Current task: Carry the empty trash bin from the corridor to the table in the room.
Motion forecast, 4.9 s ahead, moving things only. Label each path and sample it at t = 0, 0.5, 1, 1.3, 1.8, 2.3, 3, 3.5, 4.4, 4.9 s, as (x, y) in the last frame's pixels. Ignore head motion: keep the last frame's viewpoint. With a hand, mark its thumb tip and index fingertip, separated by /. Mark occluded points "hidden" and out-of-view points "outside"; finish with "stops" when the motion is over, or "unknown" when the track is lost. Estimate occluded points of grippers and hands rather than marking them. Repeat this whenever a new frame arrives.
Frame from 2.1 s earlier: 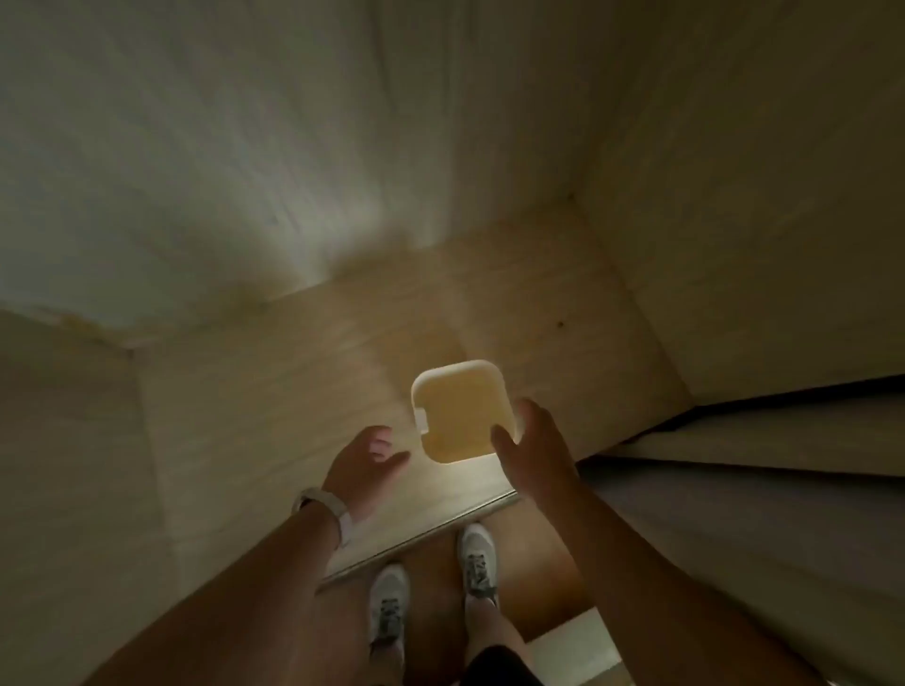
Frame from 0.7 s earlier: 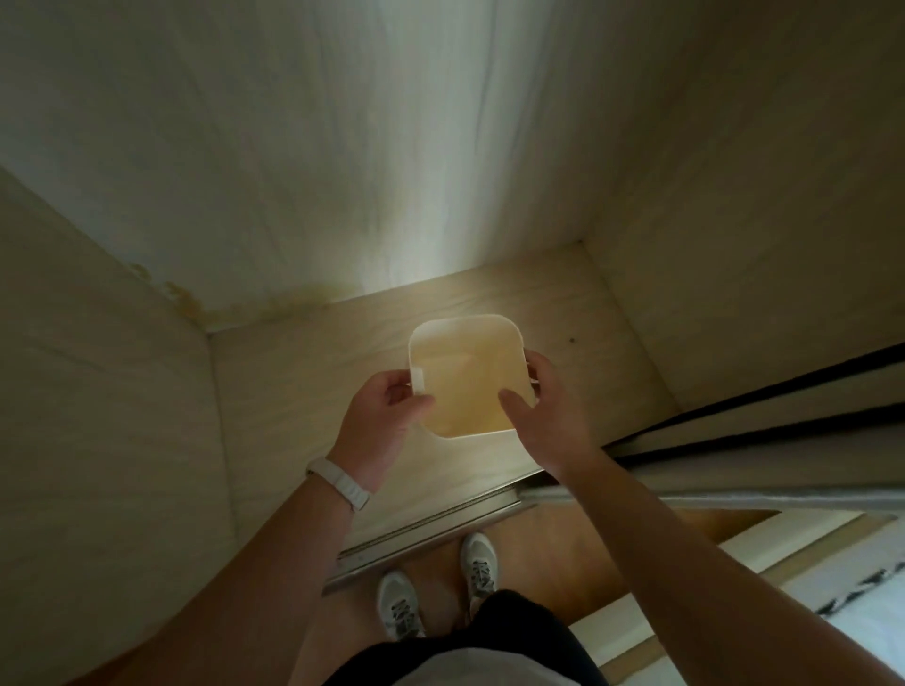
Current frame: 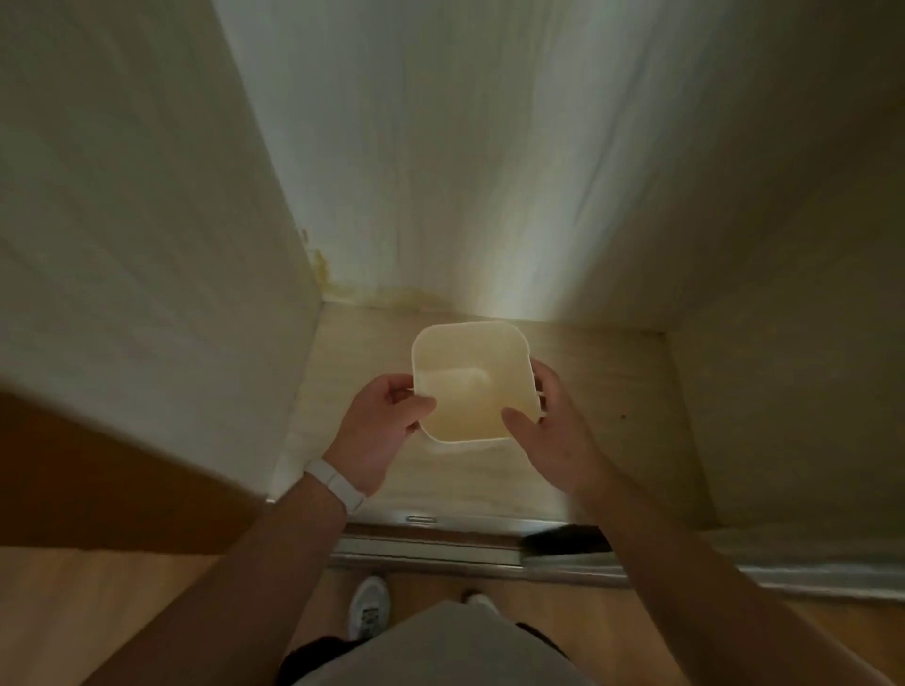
small cream plastic trash bin: (475, 383) (392, 500) outside outside outside outside hidden hidden hidden hidden
left hand: (429, 402)/(428, 385) (352, 548)/(344, 536) outside outside outside outside unknown
right hand: (500, 410)/(514, 357) (434, 500)/(420, 447) (178, 658)/(150, 607) outside outside outside unknown

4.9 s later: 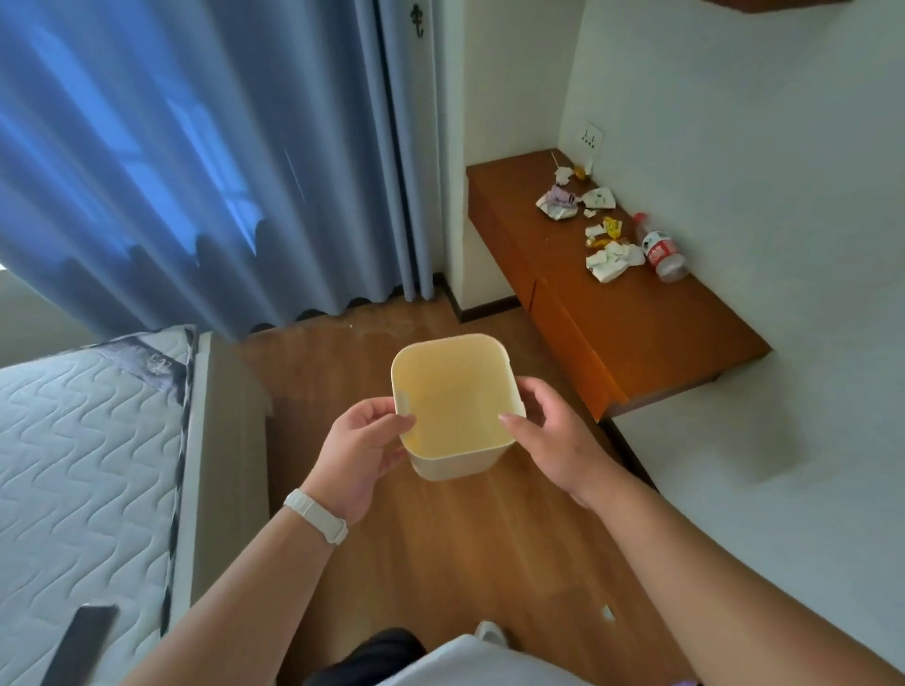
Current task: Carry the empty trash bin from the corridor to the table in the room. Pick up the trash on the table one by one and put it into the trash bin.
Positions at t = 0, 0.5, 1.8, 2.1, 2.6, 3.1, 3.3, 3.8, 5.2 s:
small cream plastic trash bin: (457, 403) (434, 286) (544, 159) (568, 155) (588, 149) (589, 158) (590, 159) (591, 159) (597, 162)
flattened white paper cup with green print: (605, 265) (605, 265) (605, 265) (605, 265) (605, 265) (605, 263) (595, 273) (585, 282) (587, 179)
left hand: (407, 417)/(408, 412) (398, 294)/(407, 293) (521, 152)/(525, 156) (546, 147)/(549, 150) (570, 144)/(576, 145) (571, 143)/(578, 149) (571, 143)/(579, 149) (572, 145)/(578, 147) (582, 146)/(587, 150)
right hand: (497, 409)/(503, 381) (459, 287)/(466, 267) (561, 168)/(575, 161) (582, 164)/(598, 157) (604, 151)/(613, 156) (606, 248)/(624, 261) (602, 254)/(623, 268) (591, 266)/(603, 275) (631, 165)/(634, 171)

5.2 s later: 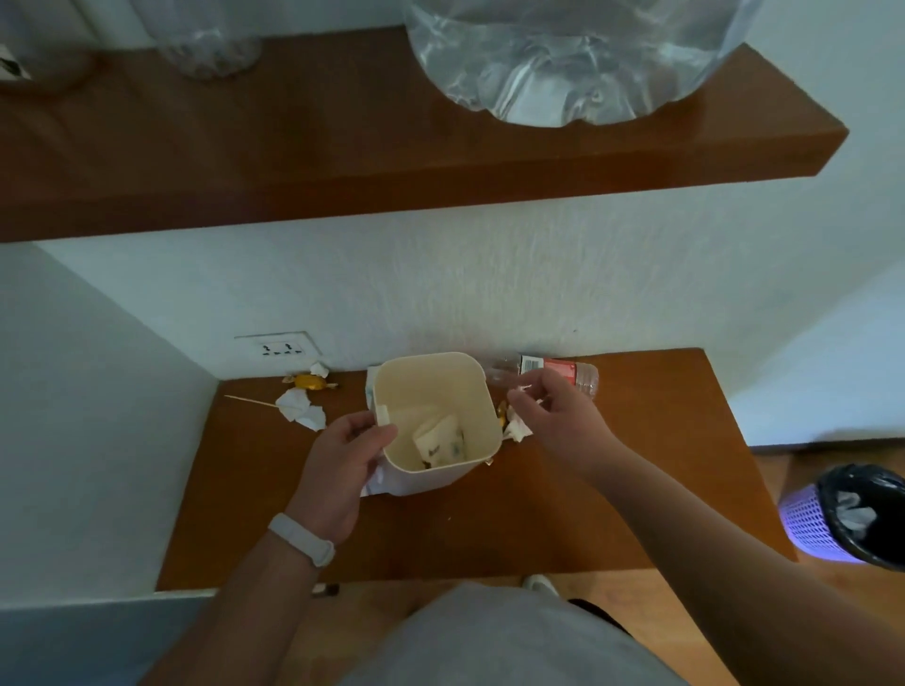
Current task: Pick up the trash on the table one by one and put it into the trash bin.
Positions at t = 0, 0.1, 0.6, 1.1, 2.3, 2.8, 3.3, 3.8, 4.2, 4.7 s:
small cream plastic trash bin: (436, 419) (428, 418) (411, 430) (415, 430) (417, 435) (418, 428) (439, 426) (420, 425) (378, 434) (394, 434)
flattened white paper cup with green print: (440, 441) (421, 444) (413, 455) (415, 456) (412, 460) (414, 453) (427, 450) (413, 454) (375, 463) (393, 460)
crumpled white tissue: (518, 426) (518, 426) (520, 418) (524, 432) (530, 431) (510, 410) (483, 383) (428, 431) (385, 469) (400, 467)
gold candy wrapper: (502, 419) (502, 419) (502, 419) (502, 419) (502, 419) (502, 419) (502, 419) (502, 419) (491, 445) (493, 438)
left hand: (390, 427)/(389, 415) (382, 430)/(383, 419) (366, 452)/(364, 442) (370, 454)/(368, 445) (372, 450)/(370, 441) (375, 448)/(372, 440) (402, 436)/(395, 423) (380, 436)/(376, 427) (336, 455)/(333, 449) (353, 457)/(350, 448)
right hand: (510, 390)/(511, 387) (519, 405)/(522, 391) (515, 443)/(520, 407) (526, 442)/(525, 437) (530, 451)/(526, 411) (539, 437)/(537, 439) (484, 384)/(478, 391) (472, 389)/(476, 391) (499, 447)/(478, 420) (508, 436)/(497, 424)

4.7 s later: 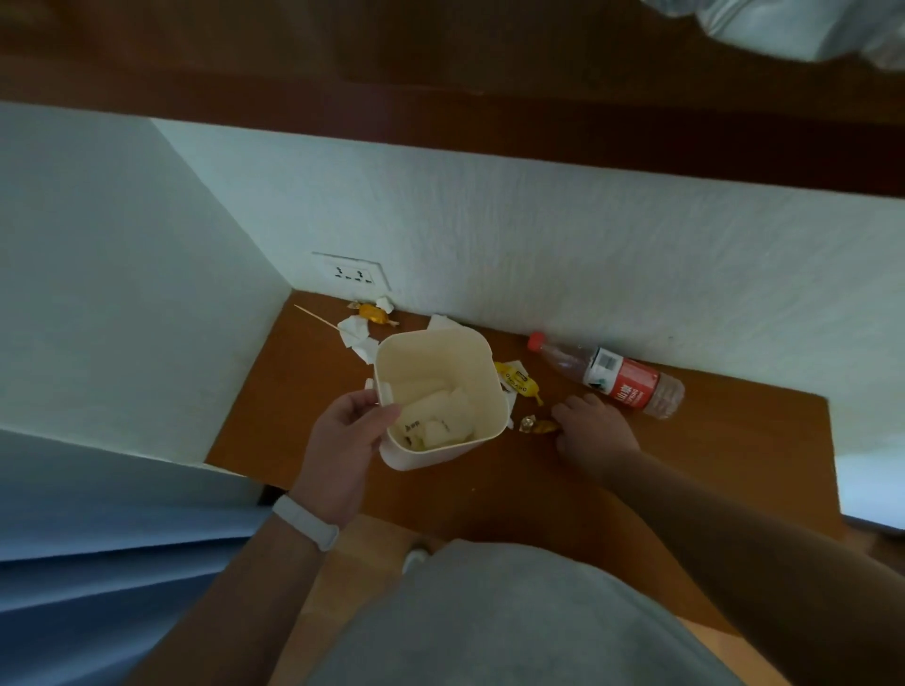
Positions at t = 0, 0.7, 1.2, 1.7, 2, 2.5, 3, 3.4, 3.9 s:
small cream plastic trash bin: (440, 396) (469, 400) (463, 387) (448, 364) (446, 378) (406, 405) (309, 420) (241, 431) (262, 416)
flattened white paper cup with green print: (431, 423) (437, 411) (441, 402) (430, 385) (428, 401) (390, 433) (293, 443) (226, 453) (250, 439)
crumpled white tissue: (437, 431) (448, 420) (456, 413) (447, 391) (446, 406) (409, 434) (310, 449) (244, 457) (269, 442)
gold candy wrapper: (540, 426) (509, 395) hidden hidden hidden hidden hidden hidden hidden
small white paper wad: hidden hidden hidden hidden (567, 434) (441, 396) hidden hidden hidden
left hand: (393, 407)/(392, 397) (430, 398)/(429, 386) (421, 386)/(422, 377) (405, 371)/(405, 365) (402, 385)/(400, 378) (365, 411)/(364, 402) (259, 430)/(260, 418) (198, 442)/(203, 435) (214, 431)/(220, 425)
right hand: (557, 429)/(549, 412) (513, 410)/(515, 389) (556, 407)/(555, 397) (581, 440)/(576, 420) (561, 434)/(557, 424) (437, 403)/(435, 378) (393, 432)/(402, 399) (400, 460)/(410, 424) (409, 429)/(426, 392)

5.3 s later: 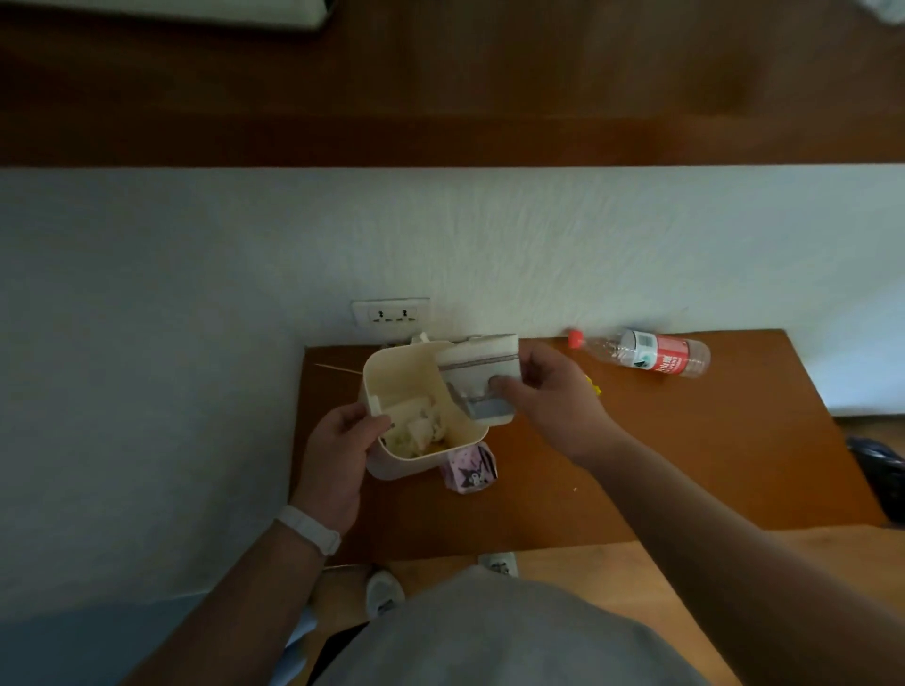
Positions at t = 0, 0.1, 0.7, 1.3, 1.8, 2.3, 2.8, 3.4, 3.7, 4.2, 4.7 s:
small cream plastic trash bin: (423, 407) (423, 409) (378, 398) (353, 422) (382, 405) (364, 414) (357, 427) (432, 391) (461, 386) (470, 387) (477, 385)
flattened paper cup with grey pattern: (481, 378) (461, 390) (382, 405) (356, 428) (385, 409) (357, 427) (350, 442) (420, 403) (447, 397) (450, 403) (457, 401)
pink cartoon wrapper: (471, 468) (471, 468) (471, 468) (465, 477) (431, 374) (378, 407) (370, 426) (446, 392) (468, 392) (476, 400) (482, 396)
white tissue piece: (446, 432) (446, 432) (446, 432) (446, 432) (446, 432) (446, 432) (453, 441) (470, 369) (485, 382) (489, 385) (498, 383)
small white tissue strip: (570, 406) (570, 406) (570, 406) (570, 406) (570, 406) (570, 406) (570, 406) (570, 406) (569, 406) (567, 405) (549, 394)
left hand: (383, 417)/(378, 407) (384, 420)/(377, 408) (339, 415)/(337, 404) (312, 445)/(312, 437) (345, 422)/(338, 413) (324, 441)/(322, 432) (322, 458)/(312, 451) (399, 403)/(390, 392) (425, 392)/(419, 381) (429, 394)/(424, 382) (439, 391)/(433, 380)
right hand: (494, 382)/(501, 374) (470, 393)/(477, 385) (472, 449)/(468, 414) (476, 479)/(462, 463) (441, 362)/(443, 345) (456, 416)/(453, 399) (463, 447)/(453, 438) (477, 378)/(471, 368) (522, 388)/(524, 370) (560, 417)/(569, 394) (563, 388)/(557, 395)

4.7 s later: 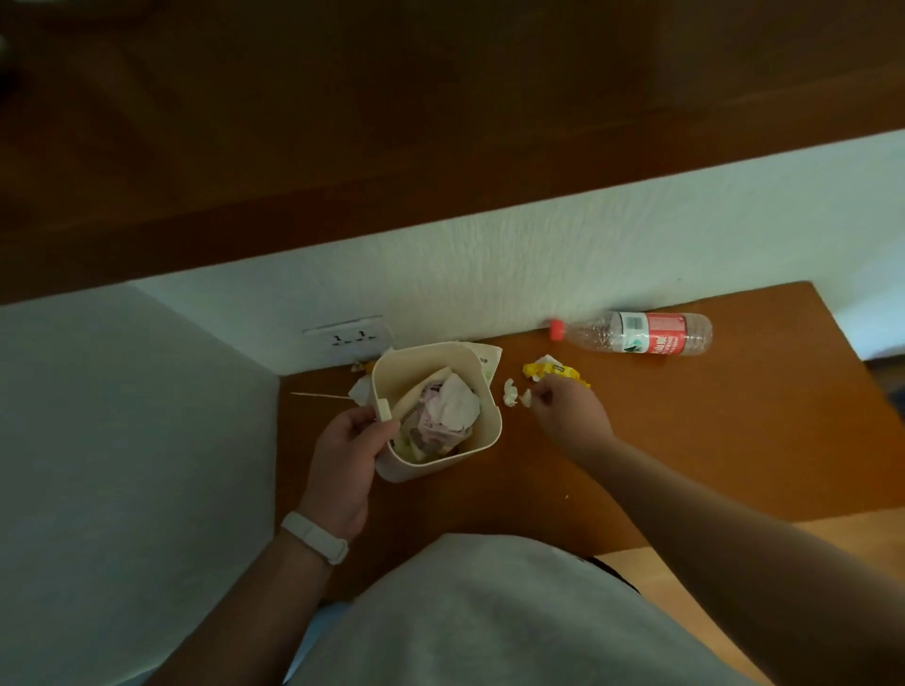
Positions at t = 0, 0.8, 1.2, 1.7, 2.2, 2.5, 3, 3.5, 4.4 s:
small cream plastic trash bin: (434, 409) (450, 389) (429, 397) (436, 410) (447, 407) (416, 413) (360, 439) (384, 432) (361, 421)
flattened paper cup with grey pattern: (427, 420) (442, 401) (420, 410) (428, 422) (438, 417) (406, 430) (351, 459) (374, 451) (351, 438)
pink cartoon wrapper: (436, 423) (452, 402) (434, 409) (442, 424) (451, 398) (412, 405) (351, 439) (377, 433) (351, 416)
white tissue piece: (457, 403) (476, 382) (450, 381) (463, 400) (465, 396) (423, 410) (357, 428) (384, 424) (353, 405)
yellow candy wrapper: (553, 371) (553, 371) (539, 371) (535, 373) (465, 425) (459, 430) (403, 447) (427, 443) (404, 430)
small twisted white tissue wad: (511, 392) (511, 392) (511, 392) (511, 392) (511, 392) (511, 392) (507, 399) (473, 385) (359, 467)
left hand: (392, 422)/(386, 409) (405, 398)/(405, 381) (383, 416)/(380, 403) (390, 429)/(385, 416) (411, 417)/(407, 402) (375, 427)/(370, 409) (319, 463)/(315, 454) (342, 455)/(335, 445) (321, 443)/(315, 434)
right hand: (538, 394)/(534, 401) (550, 387)/(551, 380) (546, 388)/(547, 358) (540, 383)/(540, 369) (474, 433)/(459, 406) (469, 403)/(457, 382) (504, 411)/(496, 384) (457, 389)/(452, 365) (463, 415)/(452, 388)

